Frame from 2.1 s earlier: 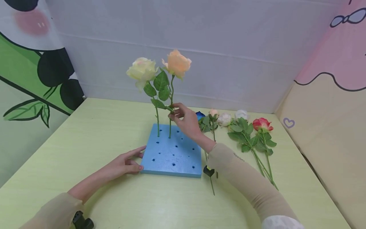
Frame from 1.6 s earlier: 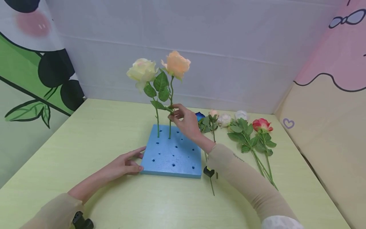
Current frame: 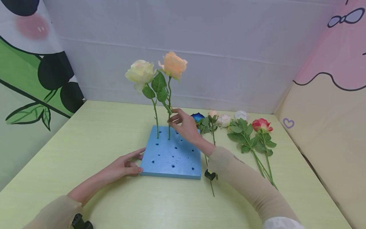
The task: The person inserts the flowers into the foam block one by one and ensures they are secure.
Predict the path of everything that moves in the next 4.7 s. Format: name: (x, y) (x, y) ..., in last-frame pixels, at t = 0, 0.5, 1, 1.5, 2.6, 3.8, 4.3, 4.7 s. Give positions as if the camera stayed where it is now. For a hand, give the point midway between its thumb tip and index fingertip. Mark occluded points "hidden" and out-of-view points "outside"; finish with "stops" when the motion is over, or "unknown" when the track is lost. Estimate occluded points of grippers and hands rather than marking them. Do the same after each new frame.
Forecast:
right hand: (165, 116) (166, 122) (175, 124) (186, 127) (218, 128) (243, 139) (244, 146) (243, 148)

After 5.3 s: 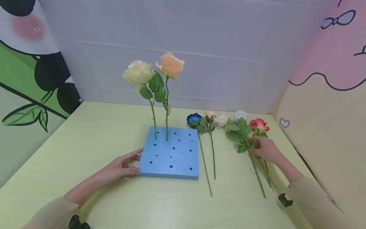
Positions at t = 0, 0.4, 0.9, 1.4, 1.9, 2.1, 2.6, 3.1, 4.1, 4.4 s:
large pale pink rose: (240, 135) (241, 130) (237, 121) (230, 113) (216, 101) (213, 96) (206, 88) (202, 83) (193, 83) (190, 84)
right hand: (242, 146) (244, 140) (241, 132) (231, 124) (215, 114) (211, 111) (202, 106) (196, 103) (185, 101) (183, 102)

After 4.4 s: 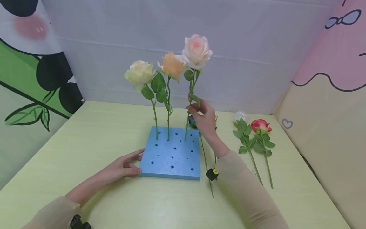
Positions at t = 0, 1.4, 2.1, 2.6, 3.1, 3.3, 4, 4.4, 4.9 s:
large pale pink rose: (192, 85) (185, 88) (184, 91) (183, 91) (184, 92) (184, 92) (182, 93) (184, 92) (181, 92)
right hand: (184, 102) (177, 105) (177, 107) (176, 109) (176, 111) (175, 113) stops

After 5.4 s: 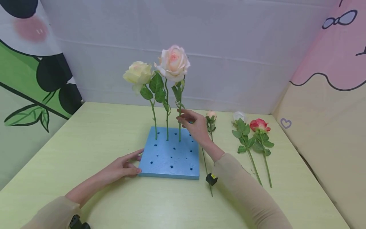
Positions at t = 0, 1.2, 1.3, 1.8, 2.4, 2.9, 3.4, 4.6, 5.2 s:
right hand: (174, 115) (174, 114) (175, 114) (174, 114) (174, 115) (180, 117) (196, 121) (250, 134) (259, 139)

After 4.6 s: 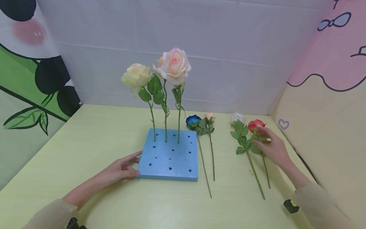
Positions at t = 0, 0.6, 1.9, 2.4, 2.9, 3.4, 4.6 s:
red rose: (259, 137) (259, 137) (261, 145) (261, 146) (261, 135) (245, 114) (203, 97)
right hand: (248, 134) (257, 140) (255, 154) (257, 155) (259, 144) (245, 126) (198, 113)

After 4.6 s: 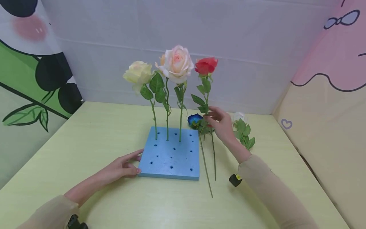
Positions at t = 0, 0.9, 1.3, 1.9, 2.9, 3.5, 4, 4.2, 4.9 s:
red rose: (206, 97) (197, 101) (196, 102) stops
right hand: (200, 112) (190, 116) (189, 119) (188, 121) (188, 126) (188, 128) (188, 130) (188, 128) (197, 128)

